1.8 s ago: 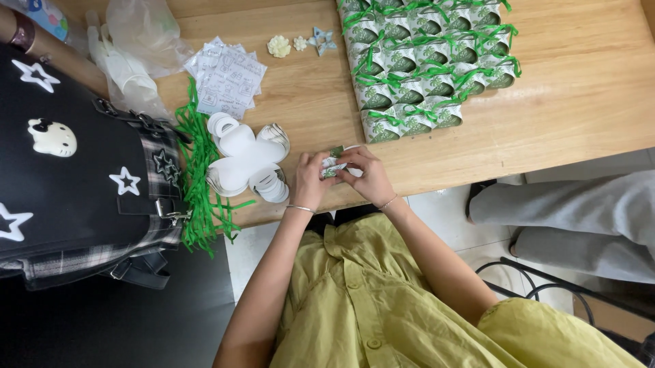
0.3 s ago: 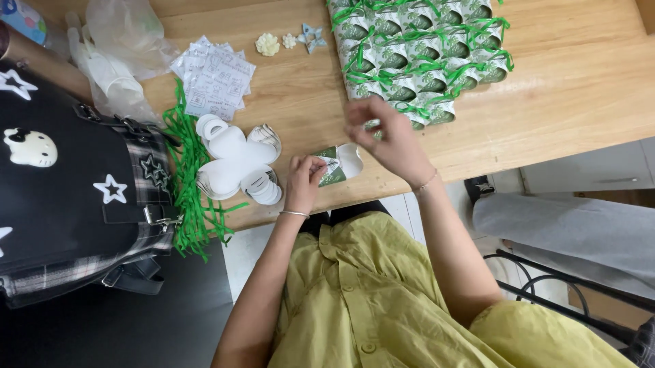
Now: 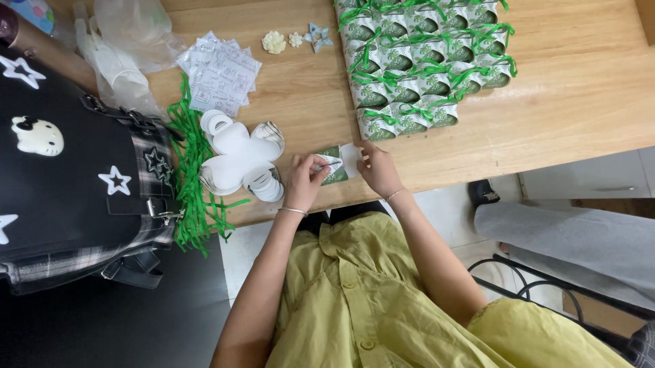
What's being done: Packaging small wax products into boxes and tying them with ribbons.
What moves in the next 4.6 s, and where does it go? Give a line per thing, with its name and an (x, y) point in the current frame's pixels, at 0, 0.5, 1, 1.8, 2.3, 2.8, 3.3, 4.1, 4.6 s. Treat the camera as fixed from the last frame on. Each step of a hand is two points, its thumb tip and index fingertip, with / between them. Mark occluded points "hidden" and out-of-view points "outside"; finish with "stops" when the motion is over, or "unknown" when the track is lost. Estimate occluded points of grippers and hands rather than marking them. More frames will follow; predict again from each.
green and white folded gift box: (335, 165) (328, 165) (320, 168) (314, 165) (302, 145) (303, 144) (311, 145) (321, 139) (322, 145)
green ribbon: hidden hidden hidden hidden (168, 124) (194, 138) (338, 187) (336, 162) (339, 164)
left hand: (329, 170)/(323, 164) (326, 170)/(321, 162) (332, 183)/(313, 158) (237, 196)/(230, 189) (179, 139)/(181, 139) (193, 139)/(178, 136) (340, 208)/(328, 203) (316, 132)/(321, 125) (324, 140)/(324, 135)
right hand: (356, 164)/(356, 145) (338, 175)/(334, 160) (324, 170)/(323, 164) (317, 166)/(314, 164) (308, 144)/(305, 143) (301, 145)/(303, 134) (344, 165)/(340, 157) (334, 146)/(333, 145) (332, 145)/(331, 144)

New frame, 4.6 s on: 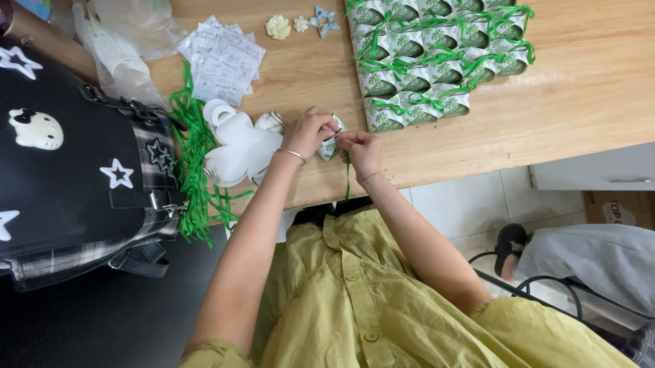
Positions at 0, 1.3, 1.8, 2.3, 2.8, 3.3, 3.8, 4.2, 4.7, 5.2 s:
green and white folded gift box: (330, 139) (335, 168) (339, 174) (339, 174) (343, 173) (342, 173) (340, 171) (338, 174) (347, 170) (345, 167)
green ribbon: (347, 158) (353, 160) (349, 157) (341, 155) (347, 146) (340, 146) (337, 151) (335, 156) (348, 157) (346, 155)
left hand: (332, 134)/(332, 128) (337, 132)/(334, 129) (336, 146)/(328, 131) (350, 137)/(345, 120) (348, 159)/(340, 139) (340, 150)/(335, 148) (336, 155)/(332, 154) (332, 158)/(327, 155) (342, 153)/(339, 153) (317, 147)/(310, 146)
right hand: (340, 139)/(339, 138) (363, 163)/(343, 156) (354, 148)/(347, 154) (344, 163)/(342, 161) (352, 145)/(345, 156) (348, 151)/(349, 142) (342, 165)/(331, 141) (338, 156)/(335, 149) (363, 148)/(363, 143) (381, 161)/(379, 161)

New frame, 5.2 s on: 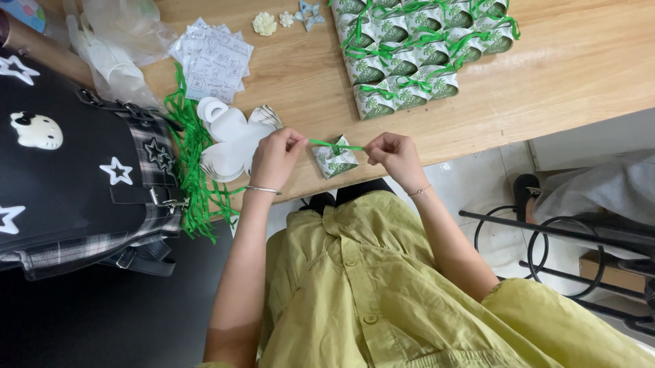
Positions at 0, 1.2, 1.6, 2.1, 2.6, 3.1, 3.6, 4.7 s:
left hand: (306, 140)/(299, 140) (287, 151)/(278, 152) (339, 158)/(330, 148) (328, 152)/(319, 148) (316, 138)/(322, 144) (326, 146)/(325, 139) (326, 144)/(320, 138) (328, 140)/(325, 135)
right hand: (371, 150)/(369, 150) (388, 130)/(392, 132) (340, 152)/(333, 137) (344, 149)/(341, 147) (348, 140)/(345, 145) (338, 133)/(334, 132) (336, 138)/(331, 131) (333, 144)/(339, 132)

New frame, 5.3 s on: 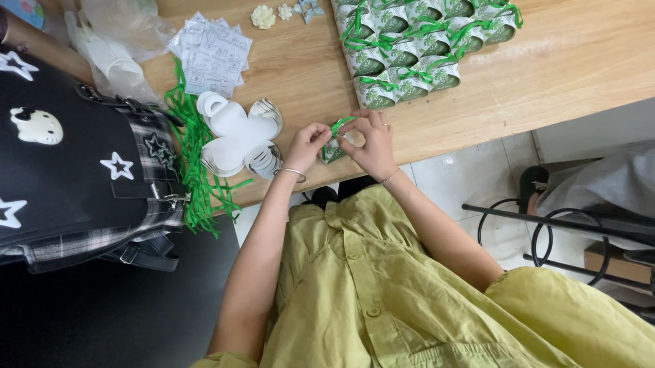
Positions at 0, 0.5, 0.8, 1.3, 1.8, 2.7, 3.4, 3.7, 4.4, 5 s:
green and white folded gift box: (333, 146) (334, 141) (333, 140) (331, 140) (328, 149) (331, 145) (494, 64) (479, 66) (471, 71) (471, 71)
green ribbon: (337, 127) (336, 133) (333, 134) (330, 136) (328, 143) (329, 146) (501, 64) (485, 65) (474, 66) (474, 66)
left hand: (330, 133)/(331, 134) (320, 133)/(316, 126) (313, 136)/(309, 128) (316, 142)/(305, 132) (311, 187)/(306, 177) (318, 192)/(316, 187) (316, 191)/(314, 188) (307, 196)/(305, 192) (279, 186)/(264, 165) (267, 178)/(229, 154)
right hand: (342, 139)/(345, 130) (350, 136)/(353, 128) (354, 136)/(355, 132) (353, 134)/(358, 121) (336, 164)/(327, 122) (338, 149)/(334, 138) (508, 64)/(505, 55) (494, 64)/(488, 56) (404, 77)/(410, 54) (271, 174)/(253, 162)

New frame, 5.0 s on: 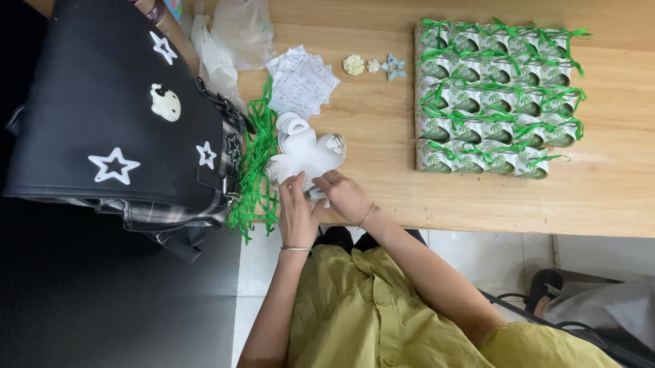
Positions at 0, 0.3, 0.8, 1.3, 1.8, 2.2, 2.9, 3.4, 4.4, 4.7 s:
petal-shaped unfolded paper box: (305, 158) (306, 157) (306, 160) (386, 129) (391, 172) (388, 178) (387, 168) (381, 167) stops
small printed translucent pouch: hidden hidden hidden (305, 89) (305, 89) (311, 96) (337, 87) (370, 148) (370, 189) (364, 188)
left hand: (324, 203)/(300, 171) (328, 203)/(292, 167) (331, 206)/(292, 172) (335, 195)/(297, 173) (343, 105)/(328, 82) (337, 112)/(330, 94) (330, 80)/(327, 82) (364, 167)/(381, 153) (379, 207)/(335, 140) (362, 186)/(333, 141)
right hand: (326, 199)/(314, 184) (331, 196)/(317, 180) (322, 190)/(324, 188) (423, 159)/(422, 159) (384, 200)/(387, 193) (383, 196)/(389, 192) (403, 157)/(405, 147) (404, 145)/(400, 136) (391, 170)/(390, 163) (388, 175)/(391, 173)

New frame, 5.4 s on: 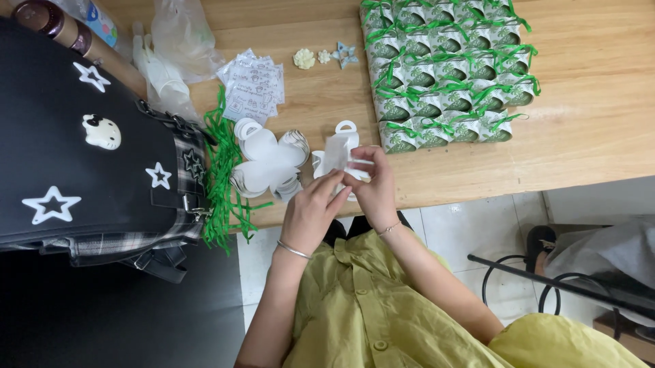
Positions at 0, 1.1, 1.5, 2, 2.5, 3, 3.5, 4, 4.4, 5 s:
small printed translucent pouch: (337, 162) (322, 166) (324, 172) (345, 186) (318, 163) (285, 126) (289, 134) (290, 129) (299, 144) (313, 177)
large cream wax flower: (304, 58) (304, 58) (304, 58) (304, 58) (304, 58) (304, 58) (309, 43) (316, 38) (335, 61) (360, 100)
left hand: (348, 190)/(340, 172) (332, 192)/(321, 191) (332, 198)/(311, 159) (364, 223)/(334, 153) (331, 179)/(300, 116) (299, 144)/(261, 97) (302, 151)/(269, 105) (305, 146)/(273, 96) (310, 162)/(279, 108) (324, 196)/(295, 139)
right hand: (342, 177)/(356, 154) (334, 198)/(330, 188) (330, 199)/(319, 174) (350, 186)/(337, 172) (318, 164)/(302, 157) (327, 65)/(324, 58) (303, 56)/(314, 27) (309, 55)/(321, 29) (334, 82)/(340, 37) (373, 116)/(353, 81)

